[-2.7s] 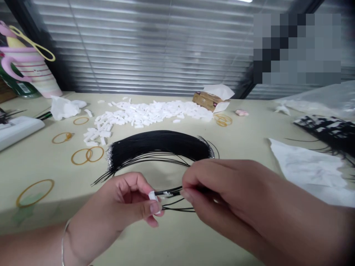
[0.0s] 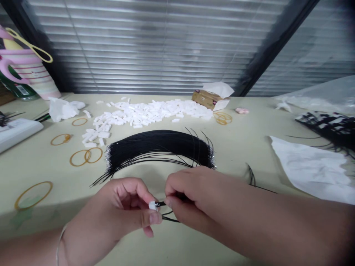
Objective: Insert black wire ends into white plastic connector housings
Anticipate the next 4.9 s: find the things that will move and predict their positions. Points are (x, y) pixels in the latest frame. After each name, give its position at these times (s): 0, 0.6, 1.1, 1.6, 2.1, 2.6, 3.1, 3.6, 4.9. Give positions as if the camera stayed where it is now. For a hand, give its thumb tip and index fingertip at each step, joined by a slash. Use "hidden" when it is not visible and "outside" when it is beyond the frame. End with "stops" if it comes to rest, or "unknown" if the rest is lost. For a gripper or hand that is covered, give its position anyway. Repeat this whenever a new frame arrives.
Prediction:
white connector housing with black wires: (154, 208) (154, 207) (154, 209) (155, 221) (155, 226) (157, 230) (154, 248) (156, 225) (157, 238)
small bunch of black wires: (162, 204) (161, 204) (160, 200) (162, 210) (160, 215) (163, 218) (167, 218) (171, 218) hidden
left hand: (163, 213)/(153, 209) (163, 214)/(152, 211) (163, 214)/(154, 210) (163, 219)/(156, 220) (159, 231)/(155, 229) (166, 229)/(158, 231) (171, 246)/(152, 234) (162, 231)/(151, 226) (161, 251)/(150, 242)
right hand: (183, 201)/(199, 212) (179, 198)/(188, 218) (174, 198)/(189, 214) (169, 205)/(190, 225) (166, 210)/(178, 230) (171, 213)/(187, 233) unknown

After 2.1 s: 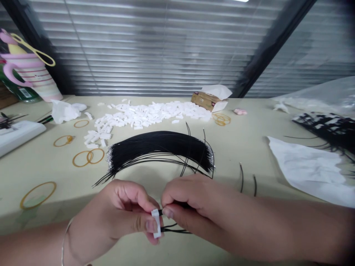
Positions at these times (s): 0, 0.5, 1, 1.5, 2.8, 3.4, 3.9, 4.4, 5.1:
white connector housing with black wires: (156, 222) (159, 226) (156, 242) (157, 222) (159, 234) (159, 233) (160, 232) (161, 232) (152, 208)
small bunch of black wires: (161, 212) (164, 215) (168, 215) (172, 215) hidden hidden hidden hidden hidden
small bunch of black wires: hidden hidden hidden hidden (130, 168) (120, 174) (120, 173) (119, 173) (144, 180)
left hand: (161, 227)/(157, 225) (167, 225)/(160, 227) (172, 239)/(154, 230) (163, 227)/(152, 223) (162, 246)/(152, 238) (165, 253)/(152, 239) (166, 249)/(155, 236) (166, 247)/(156, 237) (158, 203)/(150, 204)
right hand: (167, 208)/(179, 226) (172, 210)/(187, 229) unknown

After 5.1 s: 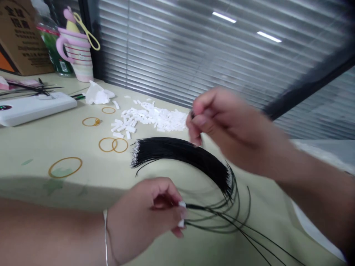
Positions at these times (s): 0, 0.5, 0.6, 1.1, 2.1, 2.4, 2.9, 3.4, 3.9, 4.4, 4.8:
white connector housing with black wires: (182, 214) (180, 195) (179, 197) (180, 193) (177, 193) (177, 193) (180, 195) (188, 196) (184, 197) (184, 201) (186, 200)
small bunch of black wires: (176, 183) (221, 203) (197, 211) (192, 199) (193, 200) (191, 200) (187, 203) (191, 204) (191, 205) (194, 210) (196, 209)
left hand: (189, 210)/(179, 209) (195, 193)/(177, 191) (195, 193)/(177, 191) (188, 189)/(177, 191) (182, 190)/(174, 194) (182, 190)/(173, 195) (188, 194)/(180, 197) (197, 197)/(191, 197) (190, 198)/(186, 196) (190, 203)/(185, 200) (192, 201)/(186, 196)

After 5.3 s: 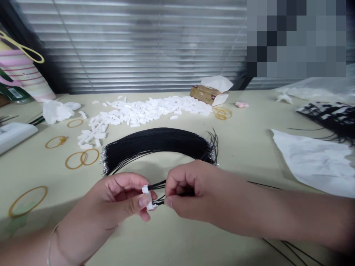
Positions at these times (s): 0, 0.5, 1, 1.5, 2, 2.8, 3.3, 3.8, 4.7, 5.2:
white connector housing with black wires: (148, 197) (147, 196) (147, 196) (149, 198) (148, 200) (145, 192) (145, 192) (145, 190) (147, 195) (148, 195)
small bunch of black wires: (161, 202) (160, 201) (159, 201) (159, 204) (157, 208) (155, 196) (155, 196) (155, 193) (157, 198) (162, 196)
left hand: (150, 199)/(149, 190) (150, 197)/(150, 190) (152, 198)/(151, 194) (153, 196)/(151, 194) (153, 200)/(148, 196) (157, 189)/(149, 187) (155, 190)/(148, 187) (155, 187)/(148, 186) (156, 193)/(147, 194) (155, 192)/(147, 193)
right hand: (171, 204)/(178, 211) (173, 202)/(180, 213) (175, 198)/(164, 217) (173, 199)/(184, 214) (168, 207)/(176, 222) (170, 192)/(165, 210) (166, 191)/(168, 208) (171, 192)/(165, 209) (182, 205)/(171, 212) (174, 198)/(171, 204)

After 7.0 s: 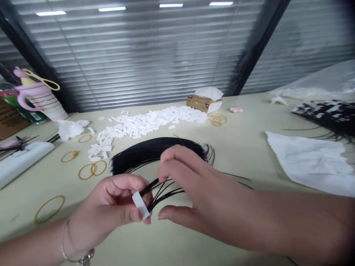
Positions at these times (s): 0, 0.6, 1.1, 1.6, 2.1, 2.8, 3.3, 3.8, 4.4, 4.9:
white connector housing with black wires: (141, 205) (87, 182) (300, 53) hidden hidden hidden hidden hidden hidden hidden
white connector housing: hidden hidden hidden hidden (165, 128) (133, 191) (172, 246) (167, 233) (166, 231) (164, 233)
small bunch of black wires: hidden hidden hidden hidden hidden hidden hidden (116, 185) (116, 186) (108, 158)
left hand: (147, 215)/(147, 202) (94, 183)/(97, 169) unknown
right hand: (164, 207)/(158, 190) (227, 132)/(220, 139) outside (219, 113)/(215, 111) (161, 130)/(159, 128) (138, 180)/(142, 176) (132, 179)/(130, 184) (119, 186)/(119, 192) (117, 182)/(119, 188) (114, 156)/(111, 165)

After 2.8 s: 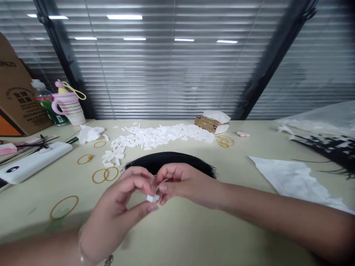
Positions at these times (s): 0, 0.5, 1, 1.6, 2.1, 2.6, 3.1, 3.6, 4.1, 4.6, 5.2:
white connector housing: (153, 198) (186, 262) (180, 248) (179, 246) (177, 247) (160, 208) (163, 207) (164, 208) (165, 212) stops
small bunch of black wires: hidden hidden (129, 192) (128, 193) (131, 164) (198, 199) (172, 201) (174, 198) (175, 203) (175, 199) (176, 204)
left hand: (156, 202)/(154, 201) outside outside/(193, 263) (180, 265)/(194, 254) (182, 265)/(184, 256) (169, 211)/(167, 207) (171, 210)/(164, 205) (170, 212)/(166, 205) (173, 215)/(166, 210) (173, 218)/(167, 216) (172, 215)/(167, 214)
right hand: (157, 188)/(158, 186) (145, 188)/(143, 193) (132, 193)/(130, 199) (130, 189)/(130, 195) (137, 164)/(133, 171) (207, 194)/(198, 203) (178, 201)/(180, 219) (181, 198)/(184, 210) (184, 200)/(187, 208) (182, 199)/(187, 208) (181, 205)/(187, 213)

